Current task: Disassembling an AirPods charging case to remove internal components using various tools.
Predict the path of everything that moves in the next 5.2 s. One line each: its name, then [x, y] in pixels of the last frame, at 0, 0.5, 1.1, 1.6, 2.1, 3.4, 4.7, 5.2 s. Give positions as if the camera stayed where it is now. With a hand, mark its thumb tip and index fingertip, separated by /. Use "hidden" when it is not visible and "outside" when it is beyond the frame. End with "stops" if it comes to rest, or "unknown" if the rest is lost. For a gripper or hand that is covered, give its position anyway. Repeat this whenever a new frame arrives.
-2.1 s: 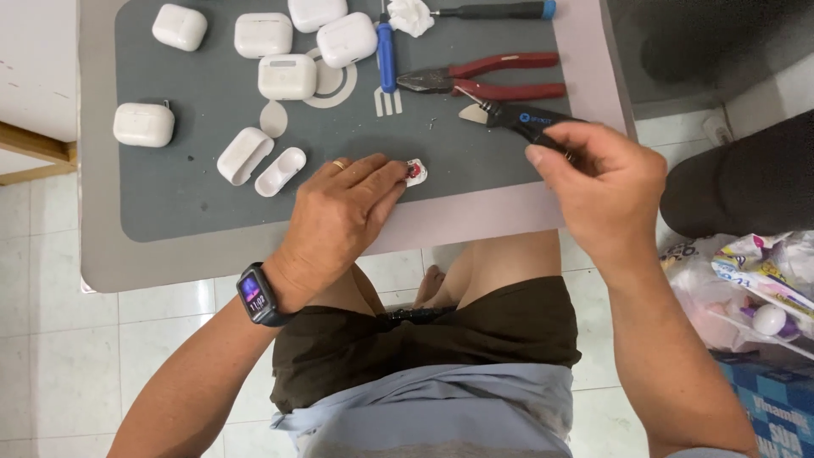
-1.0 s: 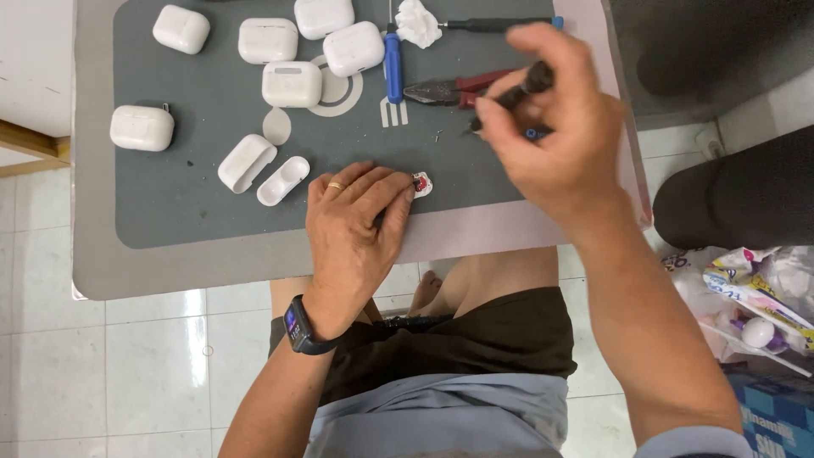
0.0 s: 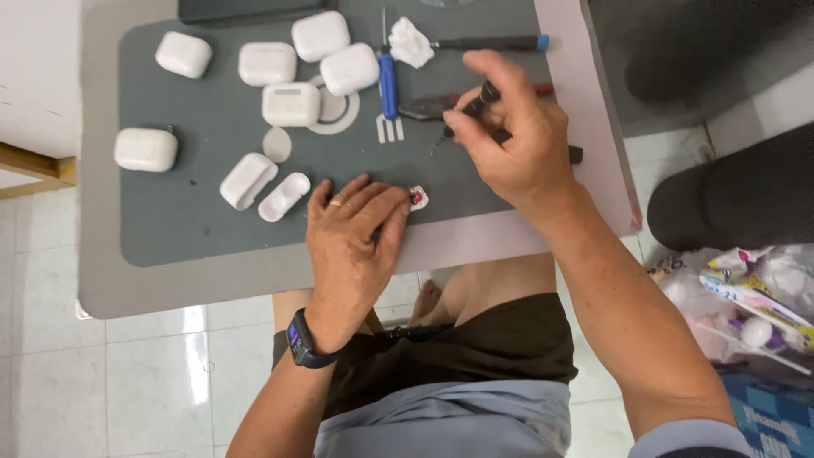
black precision screwdriver: [468, 112] [492, 103] [522, 119] [530, 108] [480, 112] [477, 135] [500, 165] [498, 171]
left hand: [403, 203]/[406, 197] [401, 203]/[405, 202] [434, 177]/[421, 165] [419, 144]/[426, 145] [330, 118]/[341, 172] [346, 135]/[340, 190] [362, 145]/[350, 195] [361, 139]/[359, 195]
right hand: [453, 110]/[471, 61] [479, 98]/[519, 41] [518, 103]/[567, 54] [533, 92]/[585, 53] [488, 86]/[564, 45] [469, 109]/[557, 69] [481, 148]/[587, 111] [468, 154]/[569, 132]

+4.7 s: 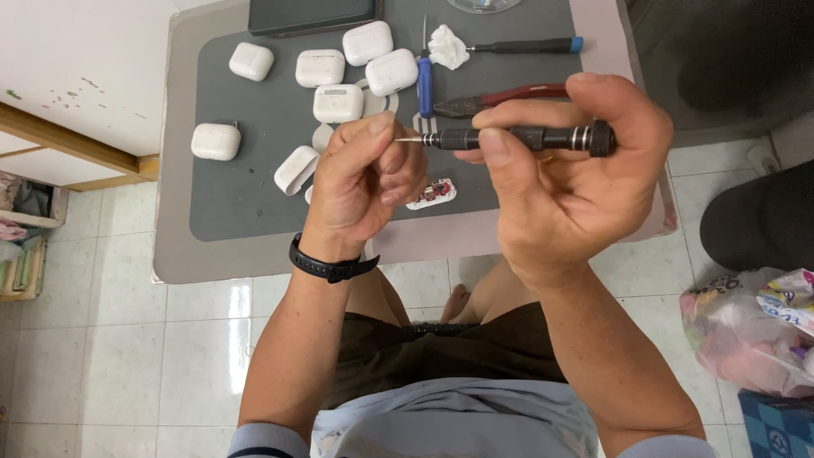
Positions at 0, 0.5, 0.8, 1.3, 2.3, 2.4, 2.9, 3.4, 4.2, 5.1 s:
black precision screwdriver: [509, 139] [508, 145] [512, 127] [518, 147] [492, 167] [489, 161] [509, 125] [520, 123] [489, 157] [486, 161]
left hand: [392, 128]/[380, 175] [392, 124]/[388, 176] [398, 119]/[397, 172] [386, 134]/[372, 176] [383, 145]/[361, 184] [385, 138]/[361, 183] [400, 103]/[394, 157] [420, 192]/[411, 180] [433, 199]/[438, 192] [430, 195]/[435, 192]
right hand: [494, 126]/[585, 86] [484, 133]/[569, 106] [515, 109]/[566, 108] [517, 127]/[587, 95] [484, 153]/[549, 121] [477, 150]/[537, 111] [503, 110]/[562, 74] [501, 112]/[536, 70] [473, 155]/[473, 123] [468, 159]/[468, 130]

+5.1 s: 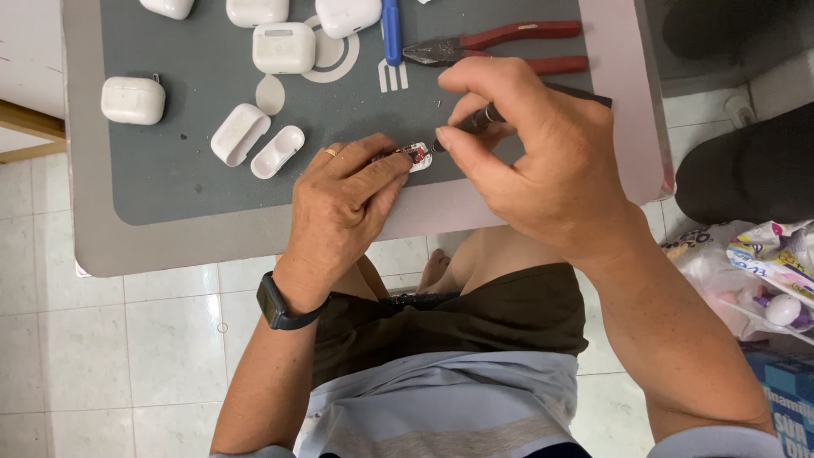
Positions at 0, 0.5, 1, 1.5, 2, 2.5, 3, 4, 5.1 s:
black precision screwdriver: [473, 123] [467, 132] [438, 136] [425, 141] [419, 137] [414, 132] [450, 120] [423, 123] [424, 128]
right hand: [451, 120]/[452, 82] [449, 127]/[444, 100] [445, 120]/[405, 99] [429, 132]/[383, 110] [435, 141]/[392, 153] [382, 128]/[423, 125] [414, 141]/[446, 117] [419, 125]/[342, 87] [421, 127]/[357, 99]

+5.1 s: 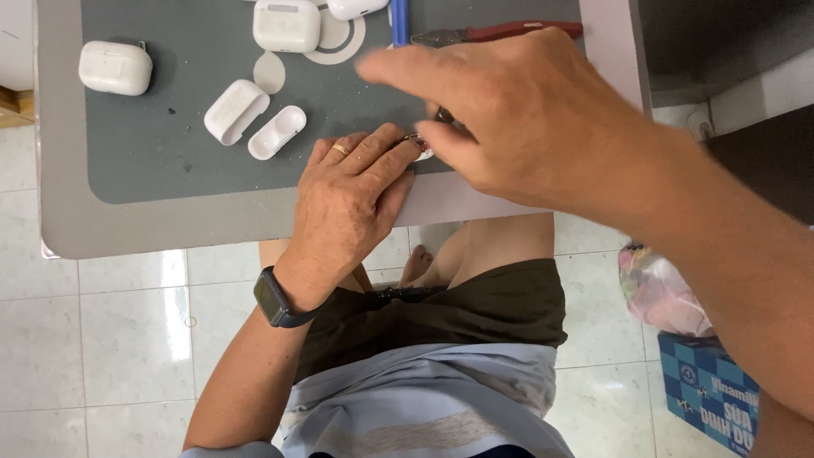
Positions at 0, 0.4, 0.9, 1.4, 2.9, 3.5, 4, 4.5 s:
black precision screwdriver: [443, 116] [437, 116] [435, 118] [434, 109] [456, 399] [536, 81] [518, 86] [515, 110]
charging case inner assembly with red circuit board: [417, 148] [417, 152] [416, 157] [417, 150] [427, 132] [385, 123] stops
left hand: [407, 163]/[419, 141] [403, 164]/[413, 146] [406, 164]/[416, 143] [406, 161]/[419, 144] [382, 129]/[418, 127] [368, 157]/[349, 86] [372, 159]/[365, 111] [372, 156]/[367, 113]
right hand: [438, 115]/[380, 82] [412, 122]/[366, 54] [404, 126]/[369, 50] [437, 111]/[397, 72] [529, 428]/[521, 418] [537, 62]/[565, 48] [514, 63]/[542, 50] [520, 92]/[557, 66]

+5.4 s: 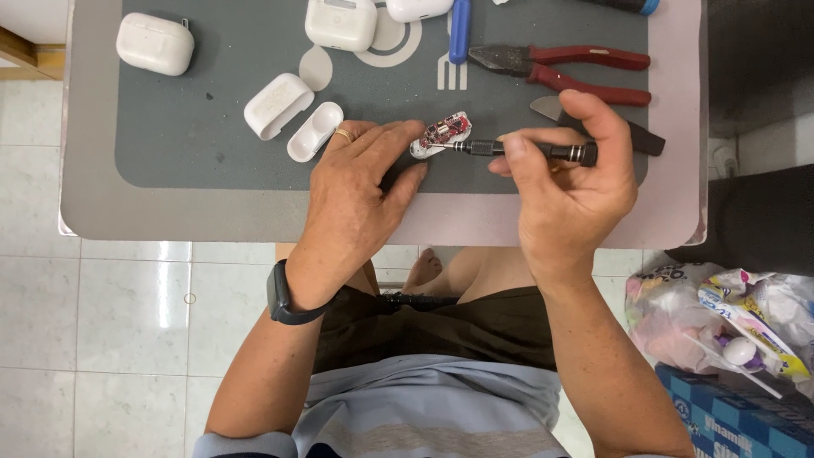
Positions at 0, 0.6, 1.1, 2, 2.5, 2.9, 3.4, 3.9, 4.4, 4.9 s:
left hand: [418, 161]/[420, 127] [419, 163]/[421, 129] [421, 164]/[422, 129] [421, 153]/[422, 128] [418, 154]/[427, 132] stops
right hand: [516, 135]/[563, 99] [508, 137]/[558, 105] [505, 143]/[554, 111] [509, 144]/[551, 121] [509, 147]/[549, 125] [510, 147]/[553, 126] [513, 145]/[560, 120] [511, 144]/[562, 114] stops

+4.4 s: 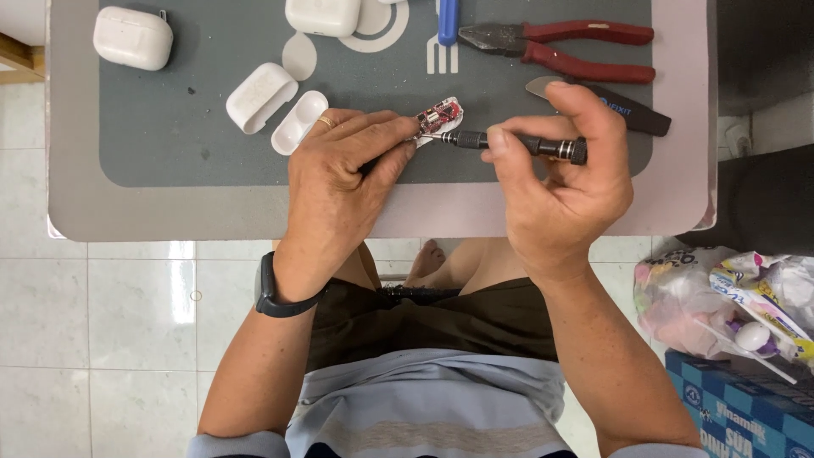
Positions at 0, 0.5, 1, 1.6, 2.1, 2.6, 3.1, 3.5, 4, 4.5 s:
black precision screwdriver: [505, 144] [505, 146] [503, 149] [443, 117] [449, 108] [429, 115] [434, 95] [431, 84] [429, 93] [424, 99]
charging case inner assembly with red circuit board: [434, 121] [435, 120] [433, 122] [424, 131] [417, 139] [415, 141] [418, 135] [417, 134] [412, 138] [414, 141]
right hand: [501, 126]/[553, 91] [500, 128]/[549, 95] [502, 131]/[548, 101] [426, 100]/[403, 65] [419, 94]/[409, 71] [423, 99]/[403, 91] [419, 109]/[379, 54] [406, 99]/[385, 51] [403, 92]/[385, 60] [394, 89]/[373, 57]

